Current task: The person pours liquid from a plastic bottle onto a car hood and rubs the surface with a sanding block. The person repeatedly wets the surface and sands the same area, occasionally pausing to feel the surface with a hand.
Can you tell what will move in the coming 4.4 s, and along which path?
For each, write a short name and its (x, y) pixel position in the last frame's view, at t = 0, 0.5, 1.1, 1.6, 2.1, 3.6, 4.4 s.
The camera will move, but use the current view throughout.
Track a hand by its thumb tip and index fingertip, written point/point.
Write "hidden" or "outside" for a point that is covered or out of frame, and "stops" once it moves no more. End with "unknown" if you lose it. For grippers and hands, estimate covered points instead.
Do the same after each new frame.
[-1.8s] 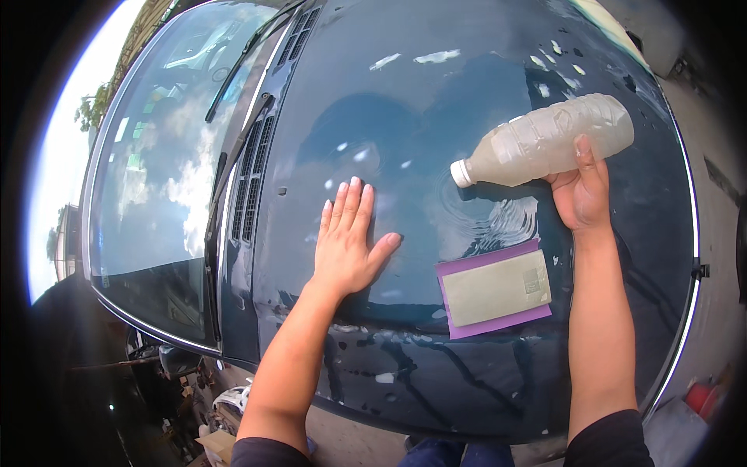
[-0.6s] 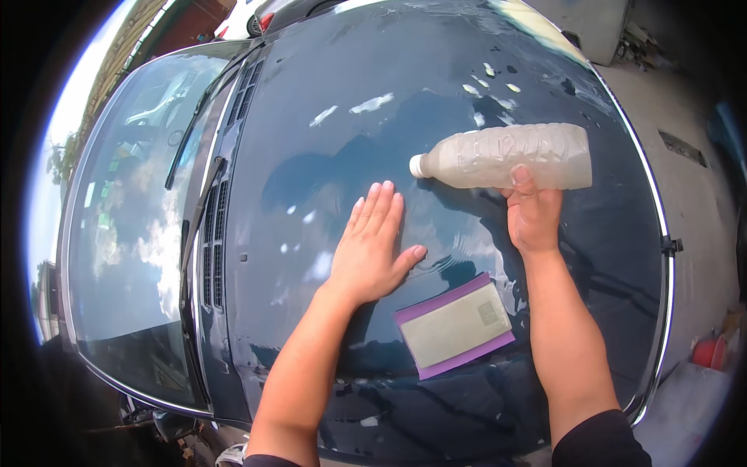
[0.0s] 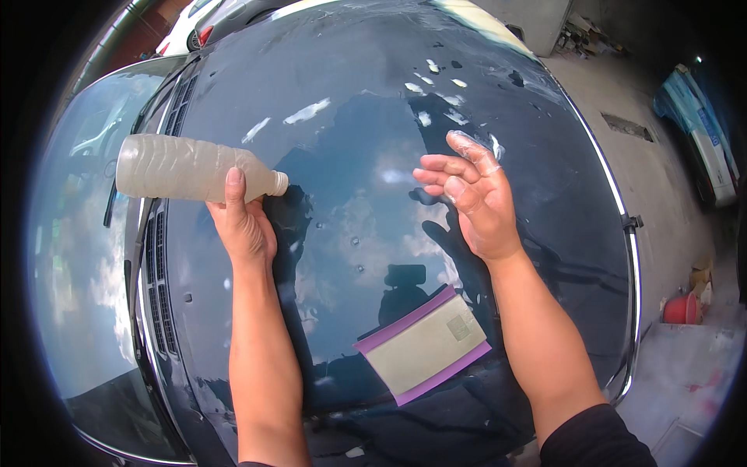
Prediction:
translucent plastic bottle: (196, 169) (197, 181) (202, 178) (201, 179) (183, 212) (178, 235) (177, 234)
sanding block with purple sandpaper: (423, 346) (423, 346) (407, 317) (415, 312) (320, 138) (274, 132) (275, 142)
left hand: (236, 168)/(229, 152) (221, 168)/(223, 158) (221, 164)/(224, 153) (220, 165)/(225, 154) (198, 182)/(197, 180) (184, 202)/(186, 200) (184, 198)/(186, 195)
right hand: (451, 182)/(451, 136) (497, 235)/(504, 204) (382, 330)/(444, 252) (411, 347)/(423, 290) (340, 167)/(322, 123) (289, 150)/(264, 130) (285, 156)/(277, 134)

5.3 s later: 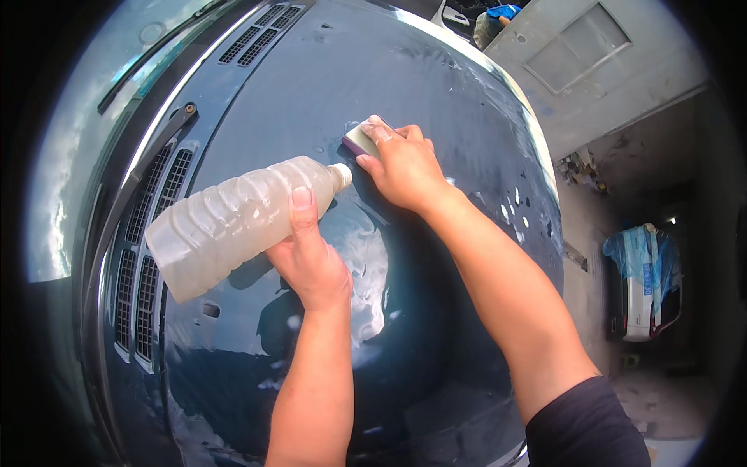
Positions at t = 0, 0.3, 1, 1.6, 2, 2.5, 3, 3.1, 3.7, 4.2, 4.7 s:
translucent plastic bottle: (243, 221) (235, 226) (228, 231) (224, 230) (223, 232) (233, 224) (222, 228) (229, 226) (220, 234) stops
sanding block with purple sandpaper: (369, 142) (368, 166) (367, 170) (409, 174) (398, 183) (380, 139) (378, 176) (362, 151) (406, 176) (354, 167) (401, 170)
left hand: (296, 194)/(263, 174) (288, 198)/(255, 180) (277, 201)/(246, 181) (271, 202)/(243, 179) (281, 202)/(245, 179) (295, 194)/(252, 176) (292, 194)/(256, 175) (295, 194)/(257, 175) (283, 200)/(243, 181) stops
right hand: (366, 168)/(368, 135) (362, 190)/(361, 153) (365, 187)/(362, 150) (400, 196)/(393, 158) (390, 199)/(387, 161) (377, 168)/(380, 132) (375, 188)/(377, 150) (363, 179)/(364, 143) (400, 195)/(394, 155) (362, 189)/(351, 150) (397, 188)/(389, 149)

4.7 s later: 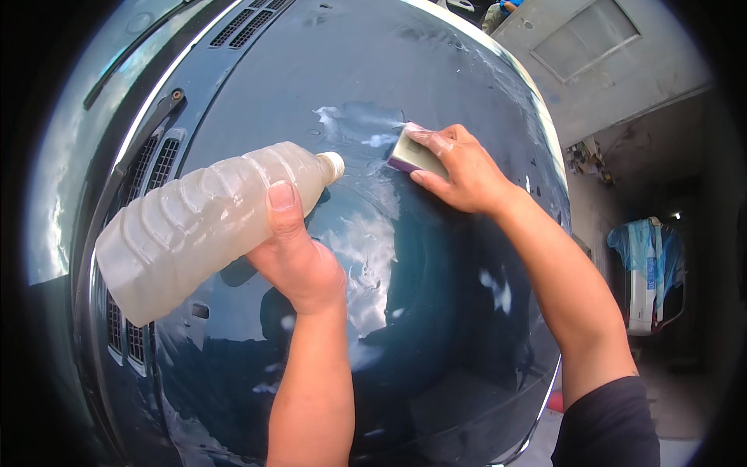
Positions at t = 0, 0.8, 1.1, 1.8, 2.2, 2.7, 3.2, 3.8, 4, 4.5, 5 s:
translucent plastic bottle: (214, 223) (215, 220) (212, 222) (222, 216) (211, 220) (226, 216) (216, 219) (234, 211) (243, 207) (245, 199) (248, 198)
sanding block with purple sandpaper: (418, 154) (442, 161) (381, 151) (390, 135) (384, 166) (365, 140) (398, 153) (489, 186) (411, 166) (421, 171) (480, 186)
left hand: (278, 186)/(245, 162) (285, 185)/(243, 161) (291, 182)/(245, 157) (295, 179)/(253, 155) (295, 180)/(249, 159) (298, 182)/(247, 153) (296, 183)/(251, 154) (305, 185)/(266, 155) (318, 184)/(278, 155) (313, 181)/(281, 151) (315, 181)/(285, 150)
right hand: (413, 174)/(405, 131) (427, 179)/(423, 139) (390, 171)/(387, 130) (387, 158)/(392, 120) (382, 179)/(386, 134) (365, 177)/(365, 132) (401, 175)/(409, 134) (475, 198)/(483, 163) (422, 195)/(422, 158) (426, 191)/(431, 157) (463, 198)/(474, 167)

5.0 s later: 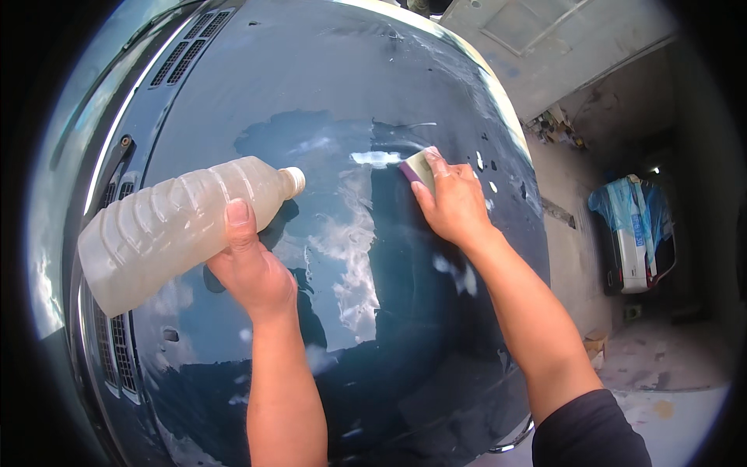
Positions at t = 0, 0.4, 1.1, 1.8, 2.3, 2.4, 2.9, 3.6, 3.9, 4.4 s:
sanding block with purple sandpaper: (421, 172) (421, 173) (367, 172) (347, 165) (292, 146) (312, 139) (361, 112) (323, 104) (384, 105) (323, 124)
left hand: (234, 202)/(213, 177) (237, 202)/(216, 177) (236, 200)/(217, 175) (242, 199)/(220, 175) (235, 201)/(209, 175) (233, 201)/(205, 176) (237, 203)/(204, 177) (250, 197)/(216, 172) (245, 200)/(211, 176) (240, 202)/(210, 175)
right hand: (405, 186)/(413, 153) (402, 190)/(409, 155) (366, 192)/(369, 150) (362, 186)/(361, 147) (304, 164)/(300, 121) (321, 151)/(319, 107) (352, 127)/(360, 87) (325, 112)/(344, 74) (363, 113)/(387, 80) (318, 131)/(340, 88)

